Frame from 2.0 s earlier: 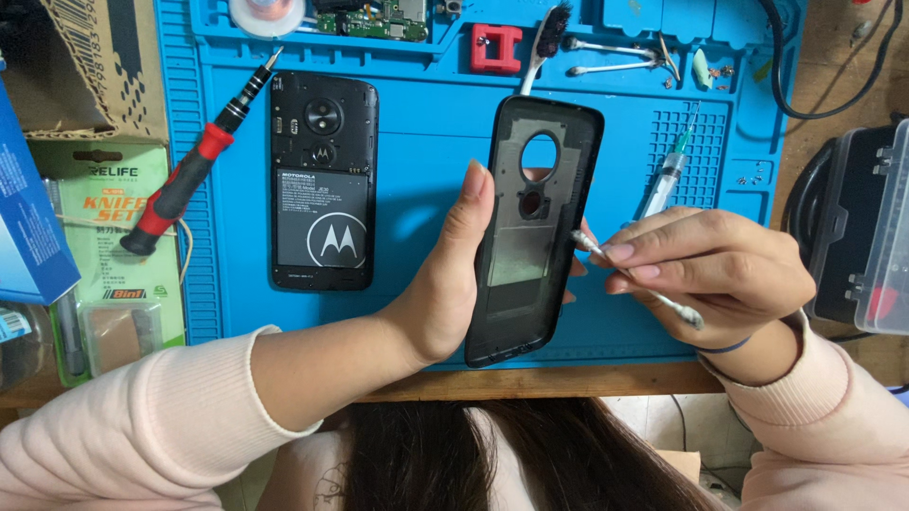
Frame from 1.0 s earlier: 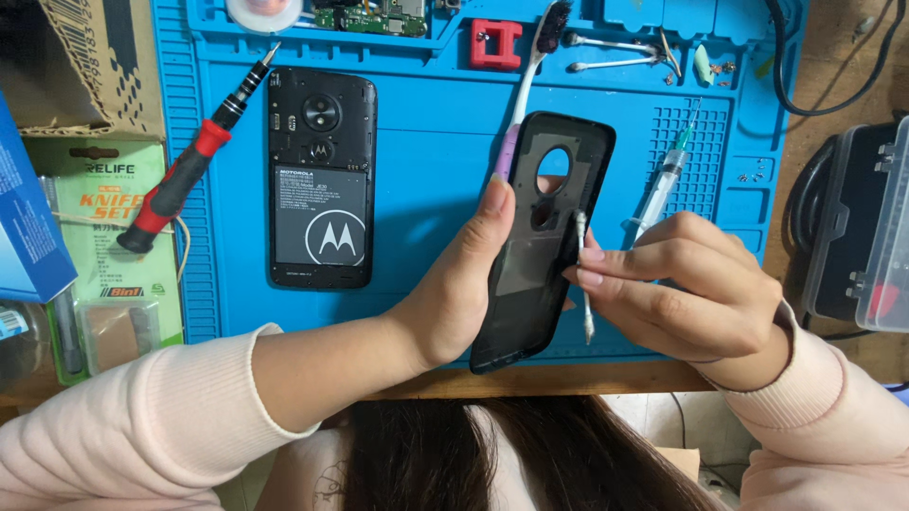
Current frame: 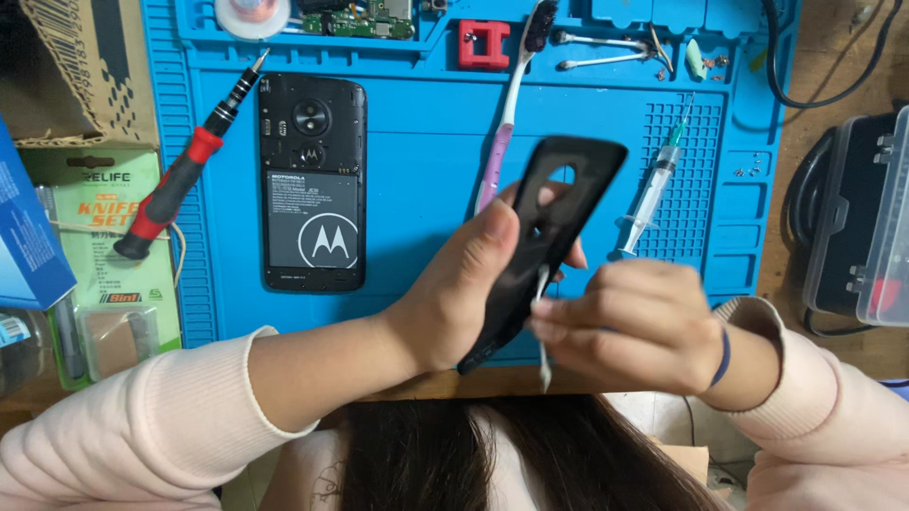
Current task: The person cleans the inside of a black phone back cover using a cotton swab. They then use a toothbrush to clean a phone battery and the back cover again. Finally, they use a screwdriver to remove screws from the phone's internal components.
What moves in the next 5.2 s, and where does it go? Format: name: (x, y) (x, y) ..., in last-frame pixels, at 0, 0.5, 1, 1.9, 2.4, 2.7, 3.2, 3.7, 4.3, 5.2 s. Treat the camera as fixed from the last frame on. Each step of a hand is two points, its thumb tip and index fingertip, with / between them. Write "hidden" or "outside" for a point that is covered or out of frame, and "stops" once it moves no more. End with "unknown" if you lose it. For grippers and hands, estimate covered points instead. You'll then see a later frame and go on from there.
black phone back cover: (543, 253) (536, 252) (536, 245) (539, 266) (528, 252) (525, 234) (521, 226) (532, 228) (541, 239) (555, 258)
white cotton swab: (543, 326) (542, 322) (565, 315) (551, 295) (558, 286) (527, 368) (557, 351) (566, 346) (528, 396) (531, 386)
left hand: (503, 222)/(576, 228) (500, 199)/(575, 263) (504, 197)/(568, 246) (531, 221)/(564, 249) (502, 200)/(568, 210) (477, 177)/(568, 215) (466, 154)/(573, 217) (484, 150)/(586, 250) (511, 169)/(599, 275) (538, 191)/(599, 289)
right hand: (544, 343)/(544, 334) (538, 328)/(547, 330) (561, 324)/(571, 320) (547, 313)/(558, 305) (562, 311)/(562, 300) (521, 379)/(528, 373) (547, 348)/(568, 364) (567, 387)/(577, 379) (541, 424)/(536, 407) (536, 409)/(550, 403)

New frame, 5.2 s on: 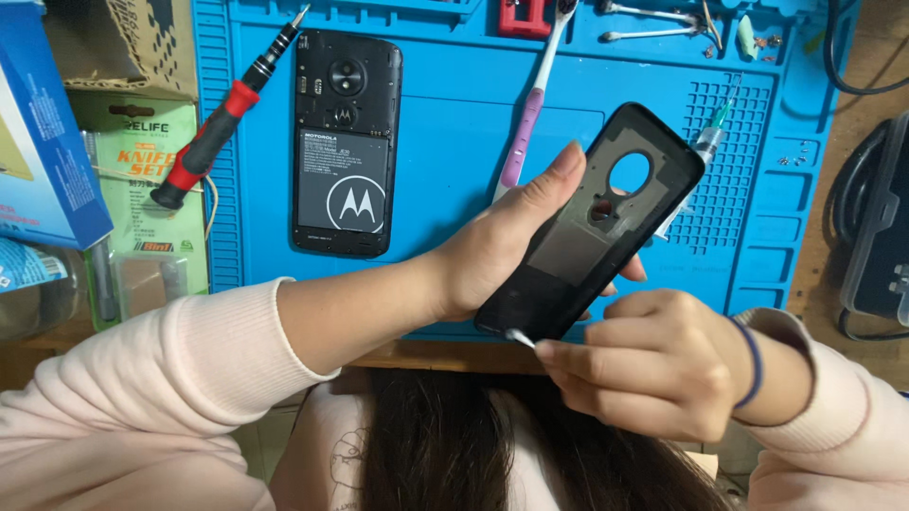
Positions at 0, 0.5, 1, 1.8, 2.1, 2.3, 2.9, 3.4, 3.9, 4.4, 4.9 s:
black phone back cover: (589, 227) (594, 227) (593, 242) (597, 249) (600, 252) (599, 250) (603, 245) (600, 248) (598, 239) (608, 252) (600, 239)
white cotton swab: (554, 358) (544, 376) (553, 360) (558, 368) (567, 369) (561, 359) (559, 344) (565, 329) (595, 341) (578, 324) (586, 323)
left hand: (578, 155)/(631, 264) (578, 148)/(646, 272) (592, 164)/(646, 273) (602, 175)/(641, 283) (602, 177)/(647, 267) (597, 175)/(636, 272) (594, 173)/(655, 258) (596, 170)/(663, 233) (584, 166)/(647, 245) (607, 177)/(644, 258) (589, 161)/(651, 244)
right hand: (558, 380)/(572, 376) (548, 385)/(568, 391) (567, 392)/(578, 382) (570, 393)/(579, 393) (572, 388)/(599, 395) (573, 395)/(594, 389) (574, 390)/(596, 380) (580, 364)/(592, 358) (605, 385)/(633, 382) (591, 365)/(610, 359) (592, 354)/(611, 354)

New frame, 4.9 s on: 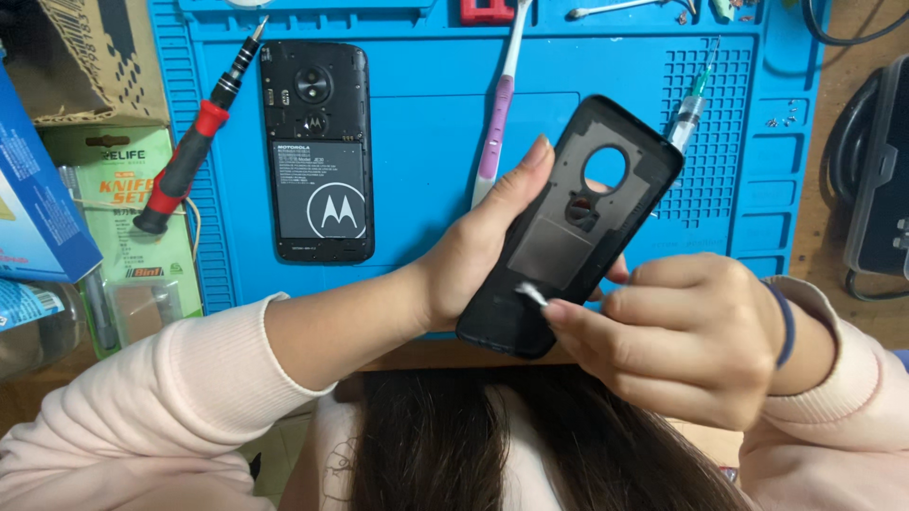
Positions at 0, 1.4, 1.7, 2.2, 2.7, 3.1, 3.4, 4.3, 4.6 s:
black phone back cover: (570, 227) (563, 223) (563, 188) (530, 186) (546, 206) (554, 223) (567, 228) (534, 294) (541, 291)
white cotton swab: (562, 314) (671, 329) (651, 317) (559, 256) (556, 264) (541, 282) (551, 282) (509, 285) (506, 322)
left hand: (550, 149)/(622, 227) (533, 141)/(631, 219) (502, 123)/(627, 146) (456, 118)/(591, 194) (518, 128)/(591, 194) (541, 142)/(537, 250) (554, 146)/(623, 181) (587, 213)/(606, 294) (590, 219)/(579, 305)
right hand: (569, 345)/(591, 343) (656, 361)/(702, 376) (624, 314)/(654, 320) (540, 261)/(572, 275) (545, 282)/(594, 301) (541, 315)/(552, 305) (552, 303)/(558, 290) (494, 364)/(504, 294) (516, 367)/(502, 333)

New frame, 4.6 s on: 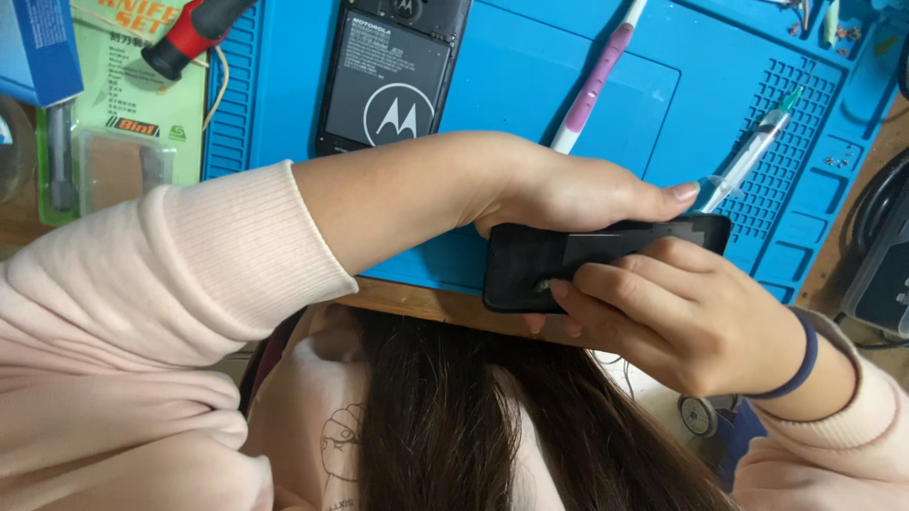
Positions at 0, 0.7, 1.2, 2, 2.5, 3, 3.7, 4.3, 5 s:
black phone back cover: (606, 264) (591, 269) (588, 273) (583, 275) (587, 269) (651, 203) (662, 165) (712, 143) (728, 161)
white cotton swab: (568, 287) (570, 286) (586, 288) (590, 247) (569, 309) outside (846, 119) outside outside
clear syringe with green tip: (750, 153) (750, 153) (750, 153) (750, 153) (750, 153) (750, 153) (750, 153) (750, 153) (836, 168)
left hand: (696, 199)/(639, 288) (693, 220)/(592, 335) (655, 232)/(614, 281) (645, 238)/(609, 272) (657, 233)/(616, 286) (701, 112)/(726, 227) (660, 95)/(691, 133) (673, 209)/(686, 21) (652, 279)/(716, 110)
right hand: (567, 336)/(563, 297) (586, 333)/(568, 295) (592, 341)/(586, 328) (567, 345)/(578, 282) (603, 369)/(558, 333) outside (773, 128)/(812, 73) (892, 83)/(899, 61) outside/(861, 180)

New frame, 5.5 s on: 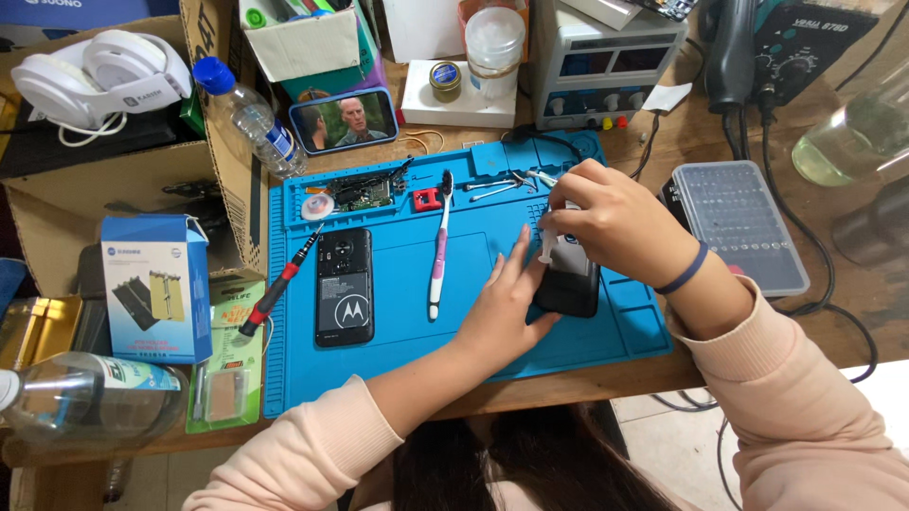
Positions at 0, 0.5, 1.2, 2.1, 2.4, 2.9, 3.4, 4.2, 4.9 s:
black phone back cover: (568, 270) (562, 257) stops
white cotton swab: (548, 209) hidden hidden (539, 247) stops
clear syringe with green tip: (547, 238) (557, 244) (571, 281) (580, 293) stops
left hand: (557, 322)/(548, 253) (555, 317)/(545, 318) (552, 309)/(555, 307) (409, 175)/(352, 109) (428, 167)/(379, 102) (438, 180)/(385, 135) (441, 182)/(386, 147) (425, 170)/(358, 129) (430, 173)/(359, 139)
right hand: (560, 221)/(561, 235) (565, 230)/(579, 239) (582, 273)/(571, 281) (551, 282)/(548, 274) stops

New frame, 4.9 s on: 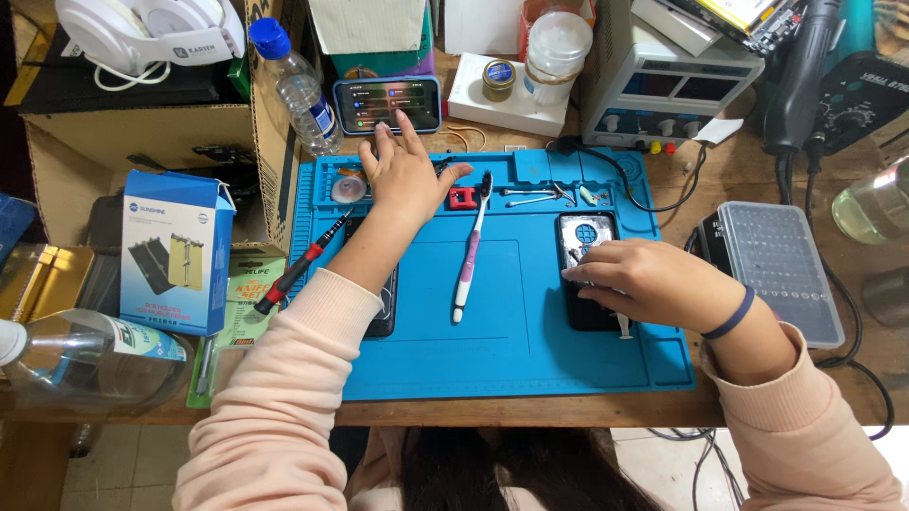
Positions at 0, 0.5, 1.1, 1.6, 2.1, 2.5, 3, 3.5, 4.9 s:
white cotton swab: (579, 257) (581, 256) (581, 255) (580, 257) (580, 256) (579, 257) (580, 256) (577, 259) (596, 281)
left hand: (471, 168)/(403, 123) (472, 161)/(408, 133) (472, 162)/(408, 138) (475, 158)/(413, 135) (473, 166)/(417, 130) (470, 165)/(408, 135) (451, 151)/(401, 130) (464, 165)/(409, 153) unknown
right hand: (586, 298)/(578, 291) (585, 301)/(578, 294) (584, 302)/(581, 295) (582, 302)/(578, 295) (584, 306)/(566, 289) (582, 308)/(566, 291) (582, 303)/(578, 296) (581, 305)/(578, 298) (434, 349)/(406, 313)

